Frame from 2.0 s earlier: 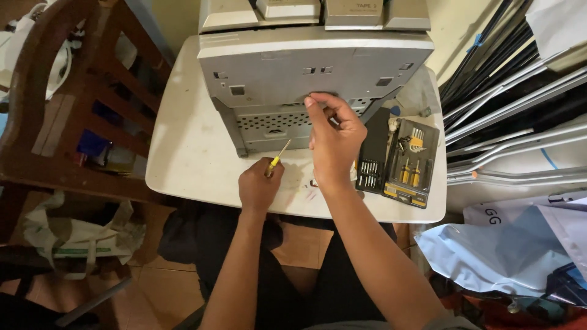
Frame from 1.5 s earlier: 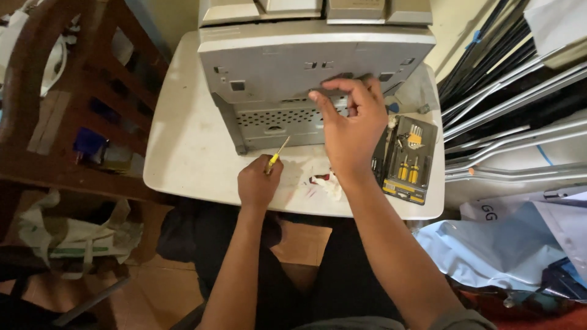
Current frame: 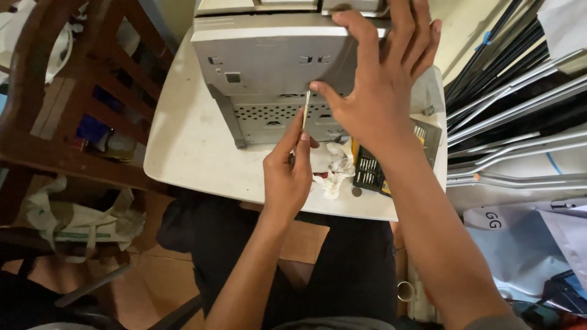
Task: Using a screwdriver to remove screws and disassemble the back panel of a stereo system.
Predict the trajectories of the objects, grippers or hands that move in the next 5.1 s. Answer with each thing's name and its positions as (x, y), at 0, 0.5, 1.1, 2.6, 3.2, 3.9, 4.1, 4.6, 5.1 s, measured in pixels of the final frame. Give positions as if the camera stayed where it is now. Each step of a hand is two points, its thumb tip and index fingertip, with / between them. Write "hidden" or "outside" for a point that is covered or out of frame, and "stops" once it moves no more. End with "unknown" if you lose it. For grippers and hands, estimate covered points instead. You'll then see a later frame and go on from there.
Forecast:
yellow screwdriver with clear handle: (300, 136) (303, 131) (307, 130) (308, 138) (317, 147) (317, 143) (323, 147) (325, 145) (311, 142)
left hand: (305, 139)/(301, 110) (305, 133)/(300, 106) (308, 131)/(307, 105) (308, 127)/(313, 98) (312, 152)/(324, 132) (335, 143)/(332, 132) (319, 143)/(334, 128) (323, 136)/(336, 125) (305, 126)/(314, 105)
right hand: (307, 79)/(339, 25) (307, 82)/(339, 24) (304, 81)/(338, 25) (329, 134)/(357, 98) (320, 195)/(335, 188) (317, 190)/(331, 220) (336, 184)/(326, 229) (337, 173)/(331, 212) (382, 51)/(389, 18)

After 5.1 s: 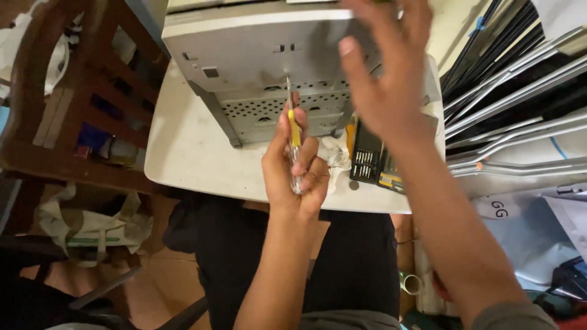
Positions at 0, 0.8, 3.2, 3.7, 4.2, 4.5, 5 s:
yellow screwdriver with clear handle: (294, 134) (299, 133) (290, 111) (290, 113) (296, 113) stops
small silver screw: (287, 74) (290, 73) (288, 60) (287, 59) (287, 63) (283, 60) (287, 65)
left hand: (287, 118)/(296, 97) (299, 115)/(288, 86) (301, 105)/(289, 74) (295, 112)/(289, 73) (308, 109)/(285, 69) (298, 112)/(280, 65) (298, 104)/(287, 76)
right hand: (352, 39)/(357, 6) (356, 16)/(353, 7) unknown

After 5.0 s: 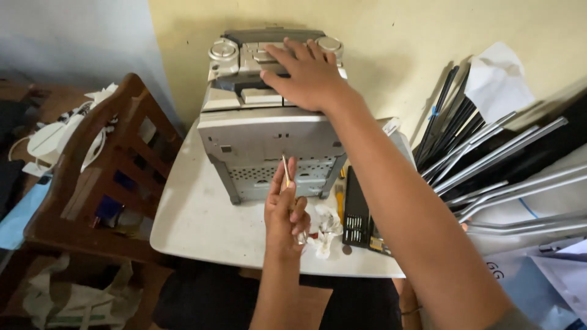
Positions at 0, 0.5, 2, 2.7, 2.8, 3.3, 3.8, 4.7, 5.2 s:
yellow screwdriver with clear handle: (291, 190) hidden (281, 196) (285, 189) (286, 188) (280, 191) (282, 195) (286, 194) (323, 188)
left hand: (292, 185)/(283, 161) (293, 186)/(279, 154) (283, 185)/(289, 156) (291, 181)/(281, 155) (289, 181)/(280, 155) (280, 183)/(282, 152) (281, 176)/(292, 162) (291, 199)/(286, 170) (330, 192)/(322, 168)

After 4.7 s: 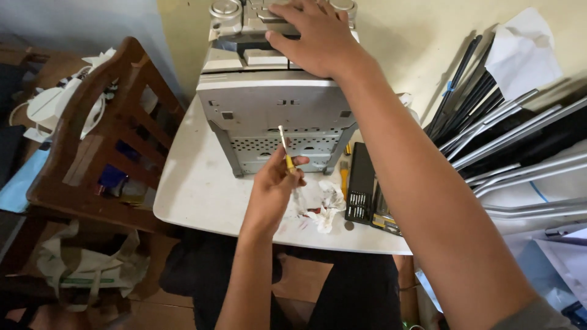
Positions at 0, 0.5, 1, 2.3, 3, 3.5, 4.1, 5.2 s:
yellow screwdriver with clear handle: (291, 167) (330, 162) (303, 195) (308, 209) stops
left hand: (296, 172)/(292, 142) (337, 166)/(330, 141) (312, 201)/(308, 182) (312, 213)/(312, 196) stops

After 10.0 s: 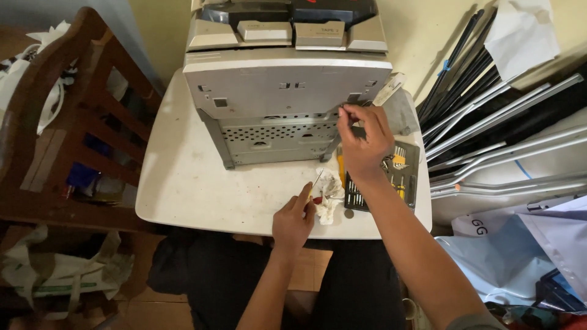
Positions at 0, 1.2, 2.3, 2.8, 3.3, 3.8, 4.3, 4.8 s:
yellow screwdriver with clear handle: (309, 197) (310, 196) (305, 198) (330, 154) (337, 146) (336, 146) (337, 146) (342, 151)
left hand: (308, 201)/(311, 185) (308, 201)/(311, 186) (308, 202)/(307, 185) (334, 160)/(322, 133) (343, 150)/(331, 127) (340, 151)/(328, 126) (342, 151)/(329, 126) (339, 144)/(338, 124)
right hand: (343, 105)/(344, 107) (349, 108)/(336, 117) (338, 114)/(345, 109) (375, 87)/(394, 27) (377, 76)/(378, 29) stops

